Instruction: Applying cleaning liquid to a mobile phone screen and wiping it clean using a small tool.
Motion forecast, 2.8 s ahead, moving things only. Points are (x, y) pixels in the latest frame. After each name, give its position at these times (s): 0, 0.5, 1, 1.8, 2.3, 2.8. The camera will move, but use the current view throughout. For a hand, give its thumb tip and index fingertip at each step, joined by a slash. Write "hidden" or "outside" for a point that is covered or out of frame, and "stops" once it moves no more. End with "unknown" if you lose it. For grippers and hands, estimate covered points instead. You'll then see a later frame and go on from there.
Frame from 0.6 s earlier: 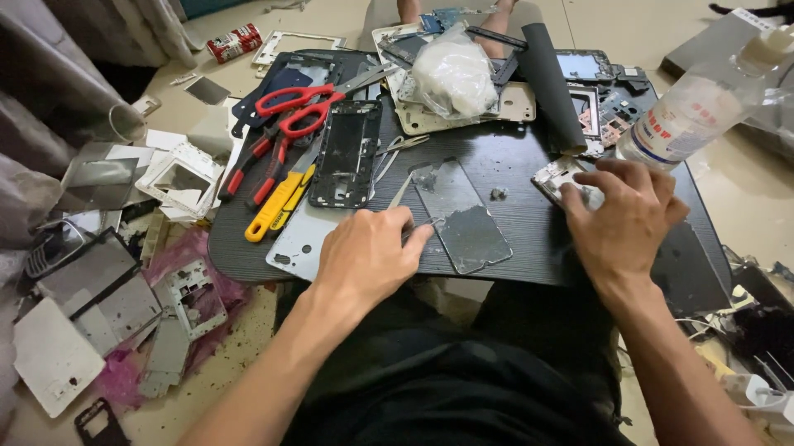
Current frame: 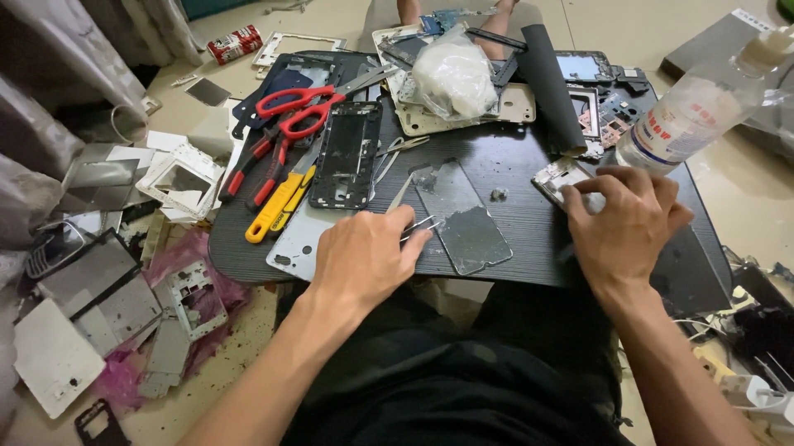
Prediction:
glass phone screen panel: (460, 216) (455, 212) (462, 217) (484, 204) stops
metal tweezers: (414, 228) (392, 195) (397, 193) (393, 201) (393, 218) (393, 218)
left hand: (423, 232)/(397, 238) (386, 193)/(370, 180) (392, 193)/(372, 173) (379, 204)/(385, 196) (363, 229)/(359, 222) (375, 230)/(363, 224)
right hand: (563, 185)/(579, 190) (449, 243)/(492, 209) (447, 248)/(505, 189) (506, 202)/(497, 197) stops

